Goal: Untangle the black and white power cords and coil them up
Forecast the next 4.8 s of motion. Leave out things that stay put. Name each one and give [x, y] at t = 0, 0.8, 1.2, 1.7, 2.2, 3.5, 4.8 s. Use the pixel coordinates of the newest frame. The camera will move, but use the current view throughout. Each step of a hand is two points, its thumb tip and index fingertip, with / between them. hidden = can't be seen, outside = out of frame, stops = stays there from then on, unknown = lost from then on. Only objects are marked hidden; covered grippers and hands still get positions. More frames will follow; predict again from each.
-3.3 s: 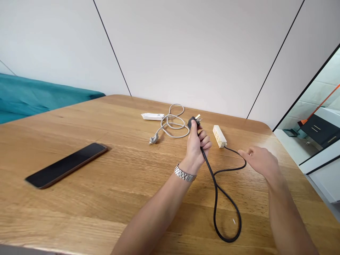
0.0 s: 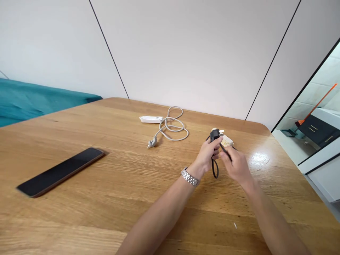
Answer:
cream power strip with black cord: [226, 141] [223, 142] [232, 142] [242, 173] [227, 198] [232, 169] [221, 168]
left hand: [226, 137]/[218, 143] [162, 114]/[161, 121] [231, 148]/[220, 150] [216, 135]/[210, 141] [198, 126]/[191, 135] [225, 187]/[221, 181] [217, 184]/[223, 162]
right hand: [220, 152]/[219, 155] [218, 171]/[220, 173] unknown

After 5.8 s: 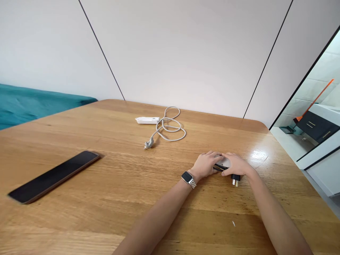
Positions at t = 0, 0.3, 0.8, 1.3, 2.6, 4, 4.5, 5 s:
cream power strip with black cord: [223, 165] [227, 160] [215, 153] [215, 167] [266, 150] [268, 158] stops
white power strip with white cord: [148, 120] [148, 120] [148, 120] [148, 120] [147, 121] [145, 120] [158, 123] [155, 127]
left hand: [218, 171]/[224, 160] [220, 164]/[221, 161] [209, 147]/[207, 154] [211, 157]/[207, 162] [153, 143]/[149, 144] unknown
right hand: [221, 174]/[218, 155] [227, 155]/[227, 146] [216, 158]/[218, 147] [206, 180]/[206, 152] [253, 144]/[265, 141] [190, 167]/[202, 171] [228, 136]/[237, 141] [207, 142]/[209, 154]

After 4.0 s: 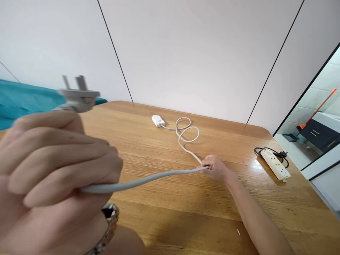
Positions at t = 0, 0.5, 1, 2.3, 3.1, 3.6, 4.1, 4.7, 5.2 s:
white power strip with white cord: [158, 121] [169, 125] [172, 128] [170, 129] [177, 137] [180, 139] [188, 150] [192, 148] [193, 154]
right hand: [195, 170]/[207, 174] [234, 140]/[243, 146] [215, 145]/[216, 157] [233, 138]/[236, 145] [229, 150]/[223, 150] [201, 163]/[197, 156] [225, 146]/[229, 150] [220, 150]/[223, 161] [190, 174]/[203, 177]

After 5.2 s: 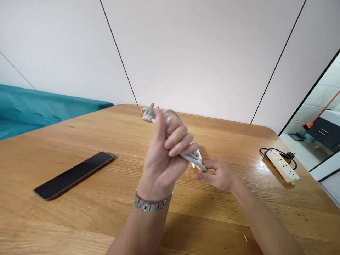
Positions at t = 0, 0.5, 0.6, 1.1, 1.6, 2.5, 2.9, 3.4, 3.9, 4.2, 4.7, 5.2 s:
white power strip with white cord: [196, 157] [209, 153] [221, 158] [230, 156] [236, 165] [247, 150] [250, 171] [222, 162] [223, 167] [238, 177] [231, 154] [213, 153]
right hand: [194, 177]/[207, 180] [212, 157]/[213, 159] [220, 148]/[221, 152] [244, 135]/[243, 139] [241, 139]/[242, 140] [250, 143]/[251, 143] [238, 157]/[242, 154] [229, 141]/[232, 148] [224, 144]/[230, 153] [227, 153]/[238, 158] [227, 148]/[229, 151] [230, 145]/[222, 150]

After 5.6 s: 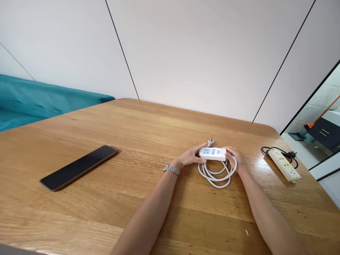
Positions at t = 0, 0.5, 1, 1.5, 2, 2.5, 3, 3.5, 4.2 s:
cream power strip with black cord: [283, 164] [283, 164] [283, 164] [283, 164] [278, 157] [282, 168] [257, 189] [274, 225] [275, 231]
white power strip with white cord: [214, 153] [218, 155] [223, 150] [254, 137] stops
left hand: [206, 161]/[208, 144] [213, 161]/[214, 149] [200, 142]/[204, 143] [208, 144]/[208, 145] unknown
right hand: [224, 153]/[221, 150] [218, 159]/[221, 149] [213, 163]/[217, 147] [245, 142]/[254, 135] [271, 161]/[285, 158] [281, 173]/[288, 165] [257, 198]/[257, 182] [278, 170]/[281, 166] [312, 133]/[310, 138]

